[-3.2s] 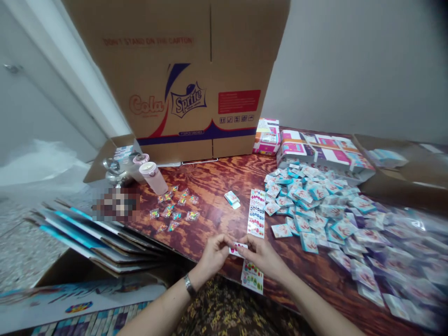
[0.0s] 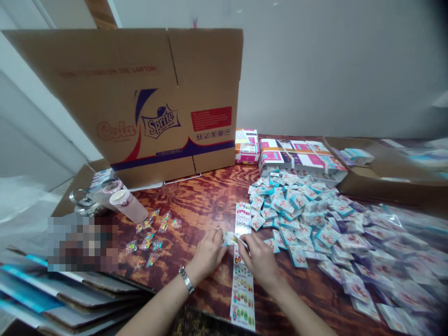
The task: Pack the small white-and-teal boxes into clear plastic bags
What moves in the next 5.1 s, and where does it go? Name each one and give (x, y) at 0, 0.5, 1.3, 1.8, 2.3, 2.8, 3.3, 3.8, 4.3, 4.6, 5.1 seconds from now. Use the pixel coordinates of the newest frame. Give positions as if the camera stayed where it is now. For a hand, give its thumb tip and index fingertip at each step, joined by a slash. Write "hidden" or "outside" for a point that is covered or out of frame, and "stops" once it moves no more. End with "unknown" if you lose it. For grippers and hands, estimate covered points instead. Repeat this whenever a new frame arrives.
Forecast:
small white-and-teal box: (228, 239) (228, 252) (227, 261) (232, 264) (229, 266) (229, 267) (228, 267) (224, 266) (224, 267) (225, 267) (226, 270)
small nail sticker piece: (236, 240) (231, 252) (230, 258) hidden hidden hidden hidden hidden hidden hidden hidden
left hand: (226, 244)/(225, 229) (224, 258)/(228, 239) (224, 266)/(229, 246) (226, 276)/(238, 260) (222, 275)/(231, 260) (222, 279)/(230, 265) (218, 275)/(230, 262) (218, 275)/(227, 257) (221, 275)/(223, 250) (221, 276)/(224, 250) (225, 275)/(225, 248)
right hand: (240, 242)/(240, 246) (232, 250)/(234, 255) (227, 261)/(230, 263) (229, 270)/(227, 256) (231, 272)/(227, 253) (228, 269)/(227, 253) (232, 265)/(224, 254) (225, 266)/(227, 258) (225, 265)/(224, 265) (227, 265)/(225, 265) (231, 269)/(228, 257)

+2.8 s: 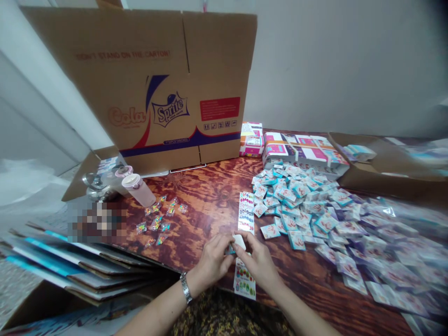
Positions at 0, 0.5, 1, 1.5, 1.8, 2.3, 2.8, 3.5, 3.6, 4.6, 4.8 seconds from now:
left hand: (229, 254)/(237, 241) (225, 251)/(236, 240) (225, 251)/(233, 235) (228, 250)/(230, 229) (228, 252)/(231, 229) (231, 251)/(232, 227) (227, 250)/(229, 225) (231, 257)/(233, 231) (233, 258)/(234, 232) (211, 251)/(214, 239) (211, 253)/(216, 241)
right hand: (235, 244)/(234, 232) (239, 241)/(231, 233) (233, 241)/(234, 236) (233, 240)/(231, 241) (234, 241)/(232, 242) (238, 244)/(235, 235) (235, 252)/(230, 238) (234, 250)/(231, 236) (234, 249)/(231, 237) (221, 254)/(219, 241) (222, 251)/(220, 248)

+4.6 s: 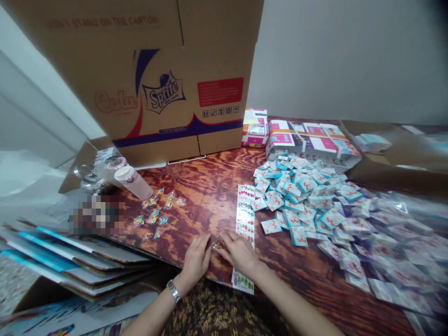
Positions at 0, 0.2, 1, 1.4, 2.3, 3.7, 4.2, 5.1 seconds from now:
small packet of colorful beads: (217, 245) (217, 244) (239, 268) (227, 272) hidden hidden hidden hidden
bunch of colorful bead packets: (158, 210) (158, 210) (158, 210) (162, 203) (194, 211) (199, 222) (191, 221) (238, 226)
left hand: (209, 246)/(213, 234) (209, 248)/(214, 236) (182, 228)/(168, 216) (171, 209)/(149, 204) (198, 205)/(193, 194) (189, 206)/(193, 198) (176, 208)/(187, 201) (186, 211)/(190, 210)
right hand: (220, 249)/(218, 236) (221, 246)/(218, 243) (240, 276)/(237, 278) (227, 276)/(225, 277) unknown

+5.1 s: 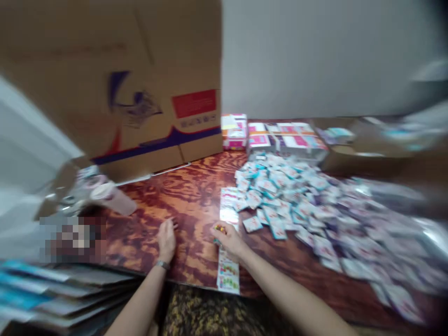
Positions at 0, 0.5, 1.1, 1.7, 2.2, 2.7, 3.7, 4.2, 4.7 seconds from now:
stack of long nail sticker strips: (228, 235) (228, 235) (228, 235) (228, 235) (229, 237) (227, 236) (216, 226) (216, 229) (211, 237)
bunch of colorful bead packets: (221, 230) outside hidden hidden hidden hidden hidden hidden hidden
right hand: (213, 229)/(213, 235) outside (343, 335)/(330, 330) (243, 246)/(241, 240) (230, 235)/(230, 235) (229, 233)/(231, 232) (215, 225)/(216, 221) (222, 206)/(223, 207) (221, 206)/(223, 202)

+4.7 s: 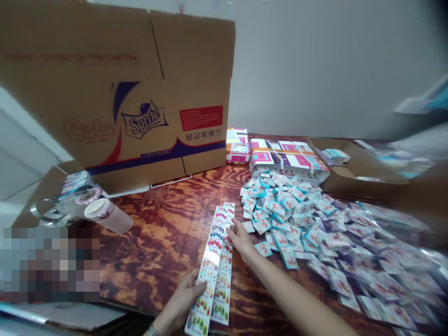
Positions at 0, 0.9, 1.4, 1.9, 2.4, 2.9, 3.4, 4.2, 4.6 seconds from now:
stack of long nail sticker strips: (214, 264) (218, 256) (217, 258) (220, 259) (216, 260) (221, 261) (228, 269) (239, 267) (233, 268)
left hand: (211, 282)/(216, 275) (213, 265)/(215, 253) (210, 270)/(212, 258) (211, 272)/(208, 258) (214, 272)/(213, 262) (215, 272)/(213, 259) (209, 252)/(212, 252) (197, 245)/(198, 242) (195, 248)/(193, 232)
right hand: (225, 228)/(227, 222) (222, 257)/(222, 255) (218, 262)/(217, 263) (224, 273)/(222, 264) (220, 271)/(218, 268) (229, 273)/(225, 260) (258, 281)/(239, 268) (290, 294)/(287, 281) (291, 294)/(285, 290)

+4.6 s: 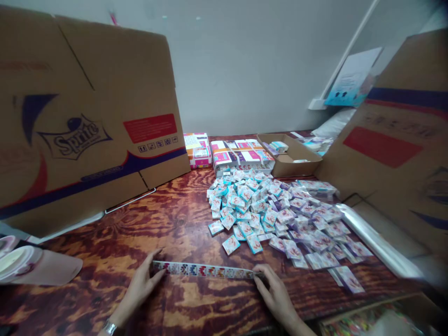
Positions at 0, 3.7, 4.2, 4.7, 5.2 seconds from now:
stack of long nail sticker strips: (208, 272) (212, 243) (210, 239) (221, 214) (244, 179)
right hand: (257, 276)/(253, 274) (245, 245)/(229, 230) (232, 237)/(219, 229) (263, 213)/(262, 217) (272, 179)/(275, 181)

